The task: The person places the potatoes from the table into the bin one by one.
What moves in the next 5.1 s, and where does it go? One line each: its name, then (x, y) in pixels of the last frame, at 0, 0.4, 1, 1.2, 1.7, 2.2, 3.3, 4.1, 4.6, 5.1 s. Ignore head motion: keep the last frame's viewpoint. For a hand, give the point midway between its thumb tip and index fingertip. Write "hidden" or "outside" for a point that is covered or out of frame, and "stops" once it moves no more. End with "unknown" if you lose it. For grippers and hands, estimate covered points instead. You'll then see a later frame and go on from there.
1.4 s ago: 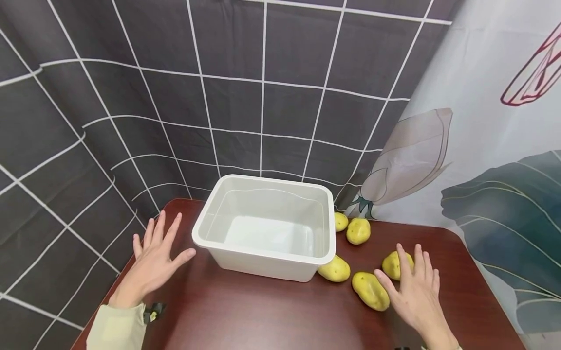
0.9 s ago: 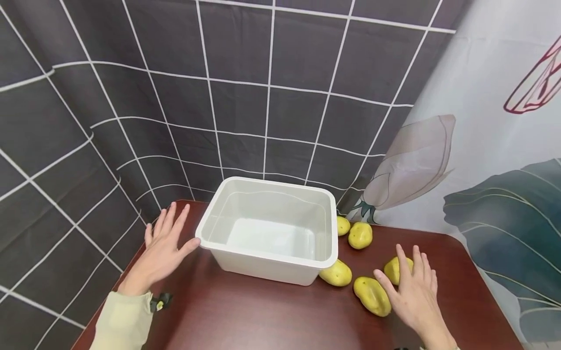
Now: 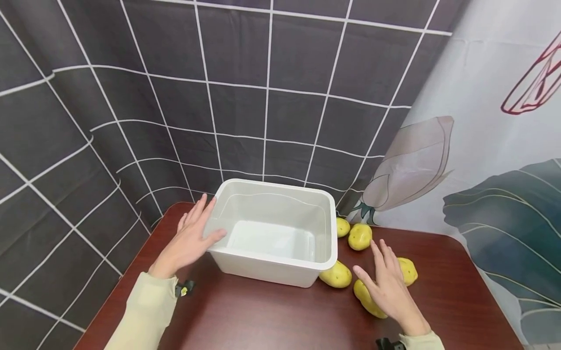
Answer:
yellow oval potato: (336, 275) (336, 275) (336, 275) (336, 275) (336, 275) (334, 274) (339, 268) (347, 260) (355, 253) (360, 246)
right hand: (368, 255) (362, 256) (348, 262) (343, 266) (336, 273) (335, 274) (341, 268) (351, 260) (360, 253) (365, 245)

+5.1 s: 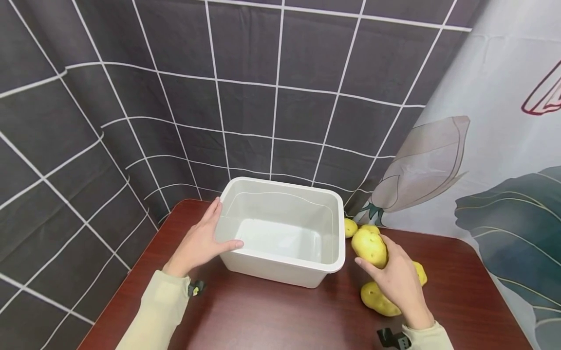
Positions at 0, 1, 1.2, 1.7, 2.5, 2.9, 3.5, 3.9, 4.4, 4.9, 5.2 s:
yellow oval potato: (369, 248) (363, 233) (361, 229) (351, 225) (329, 219) (316, 226) (307, 236) (307, 237) (304, 242) (300, 242) (300, 242)
right hand: (374, 247) (368, 233) (365, 229) (354, 224) (331, 221) (318, 227) (310, 238) (309, 239) (309, 240) (319, 231) (335, 225)

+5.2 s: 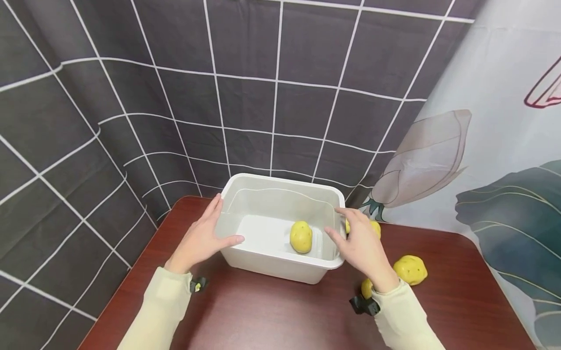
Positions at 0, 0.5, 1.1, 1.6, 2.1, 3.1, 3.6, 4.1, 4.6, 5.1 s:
long yellow potato: (368, 289) (368, 289) (368, 289) (368, 289) (368, 289) (368, 289) (379, 293) (379, 293) (381, 292) (381, 288)
right hand: (335, 221) (362, 223) (397, 245) (402, 266) (406, 277) (390, 296) (387, 299) (386, 297) (387, 294) (388, 289)

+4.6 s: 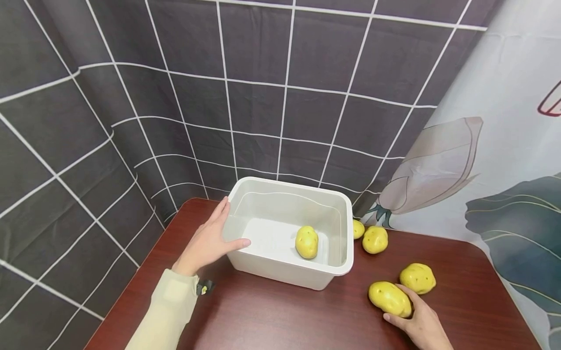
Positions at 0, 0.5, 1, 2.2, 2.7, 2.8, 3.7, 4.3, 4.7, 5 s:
long yellow potato: (390, 299) (390, 295) (392, 291) (395, 271) (394, 264) (394, 264) (391, 252) (386, 245) (380, 239) (375, 236)
right hand: (394, 302) (395, 297) (397, 291) (400, 274) (399, 266) (399, 265) (396, 252) (392, 246) (385, 241) (379, 237)

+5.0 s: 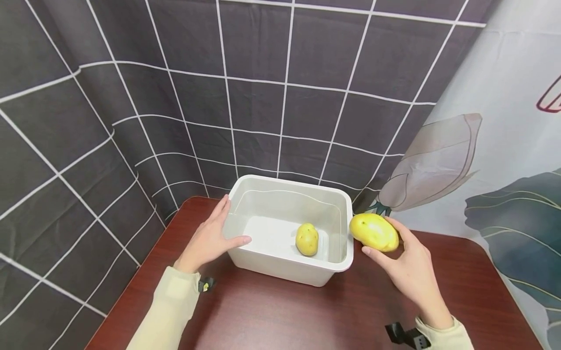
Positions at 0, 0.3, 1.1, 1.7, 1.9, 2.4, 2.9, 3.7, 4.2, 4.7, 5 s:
long yellow potato: (374, 232) (368, 231) (345, 231) (326, 233) (320, 234) (310, 232) (309, 233) (271, 230) stops
right hand: (379, 234) (372, 232) (350, 232) (331, 235) (324, 235) (313, 233) (310, 234) (318, 232) (341, 230) (374, 234) (392, 240)

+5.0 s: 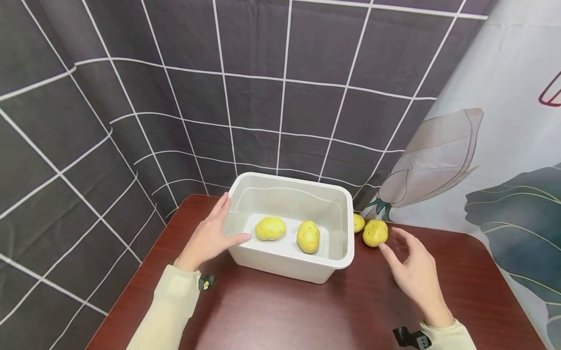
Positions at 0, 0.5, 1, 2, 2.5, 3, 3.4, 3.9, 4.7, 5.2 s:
right hand: (393, 237) (420, 248) (437, 252) (429, 266) (429, 272) (423, 276) (422, 273) (423, 274) (426, 269) (425, 264)

